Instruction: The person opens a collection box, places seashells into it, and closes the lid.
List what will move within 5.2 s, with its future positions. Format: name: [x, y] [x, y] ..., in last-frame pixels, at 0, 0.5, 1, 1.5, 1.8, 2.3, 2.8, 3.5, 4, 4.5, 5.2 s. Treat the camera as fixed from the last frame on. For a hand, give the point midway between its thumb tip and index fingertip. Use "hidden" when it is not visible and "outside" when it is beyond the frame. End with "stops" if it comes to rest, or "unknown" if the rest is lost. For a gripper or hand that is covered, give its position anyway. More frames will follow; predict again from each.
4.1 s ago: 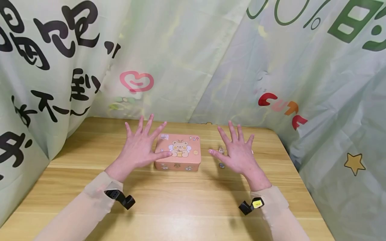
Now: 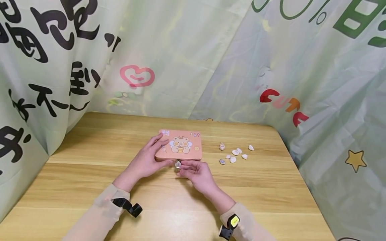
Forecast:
pink tin box with hinged lid: [179, 147] [179, 147] [179, 147] [179, 147] [179, 147] [179, 147] [179, 147] [179, 147] [180, 144] [179, 140] [180, 135]
left hand: [174, 151] [172, 149] [171, 146] [170, 142] [170, 140] [169, 138] [169, 136] [168, 134] [167, 132] [167, 129] [169, 122]
right hand: [184, 169] [183, 169] [184, 167] [185, 164] [187, 162] [197, 155] [213, 146] [205, 144] [206, 136] [205, 129] [204, 123]

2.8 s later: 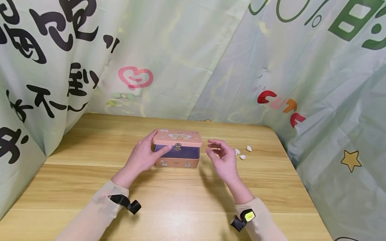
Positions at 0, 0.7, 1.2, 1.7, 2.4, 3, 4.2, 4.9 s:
pink tin box with hinged lid: [177, 148] [177, 148] [178, 145] [178, 141] [178, 136] stops
left hand: [168, 137] [166, 135] [165, 133] [165, 129] [167, 123] stops
right hand: [211, 146] [203, 145] [204, 137] [203, 130] [202, 124] stops

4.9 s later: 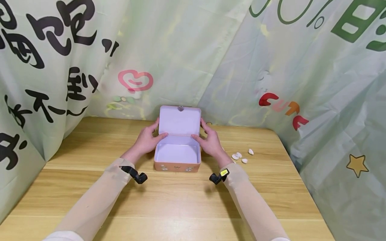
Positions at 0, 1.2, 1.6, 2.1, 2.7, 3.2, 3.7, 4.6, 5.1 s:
left hand: [168, 125] [168, 128] [169, 131] [165, 131] [166, 147] [167, 153] stops
right hand: [201, 126] [201, 130] [199, 130] [207, 131] [221, 137] [225, 142] [224, 148] [225, 150] [228, 146]

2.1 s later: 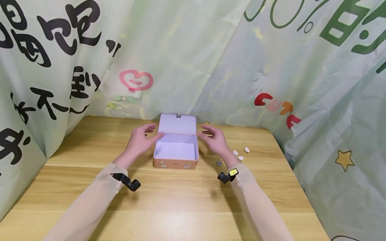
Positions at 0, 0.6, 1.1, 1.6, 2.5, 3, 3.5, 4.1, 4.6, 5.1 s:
beige spiral conch shell: [218, 149] [218, 149] [218, 149] [218, 149] [219, 147] [220, 145] [219, 139] [206, 135] [191, 135] [180, 139]
left hand: [164, 130] [165, 144] [166, 150] stops
right hand: [204, 130] [218, 135] [221, 140] [221, 146] [222, 148] [225, 144] [223, 139] [210, 135] [196, 136] [183, 141]

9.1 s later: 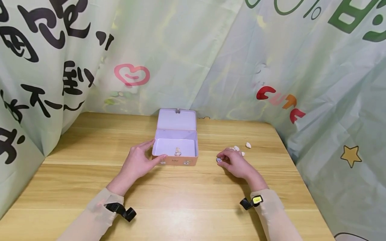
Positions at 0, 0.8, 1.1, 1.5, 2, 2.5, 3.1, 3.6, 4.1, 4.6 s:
round gray shell: [219, 160] [218, 152] [217, 148] [213, 142] [200, 137] [186, 133] [177, 140] [160, 148] stops
right hand: [222, 161] [222, 152] [221, 149] [217, 143] [203, 139] [189, 135] [179, 138] [181, 138] [197, 136] [219, 139]

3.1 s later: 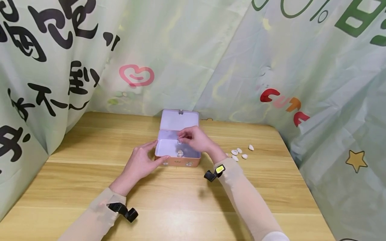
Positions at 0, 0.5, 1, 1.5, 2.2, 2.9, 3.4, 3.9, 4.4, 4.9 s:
round gray shell: [180, 141] [163, 148] stops
white oval shell: [235, 158] [235, 158] [235, 158] [235, 158] [235, 158] [235, 158] [234, 155] [227, 149] [215, 142] [199, 135]
right hand: [182, 139] [184, 139] [200, 137] [222, 141] [237, 153] [239, 160] [237, 158] [230, 150] [217, 144] [201, 138]

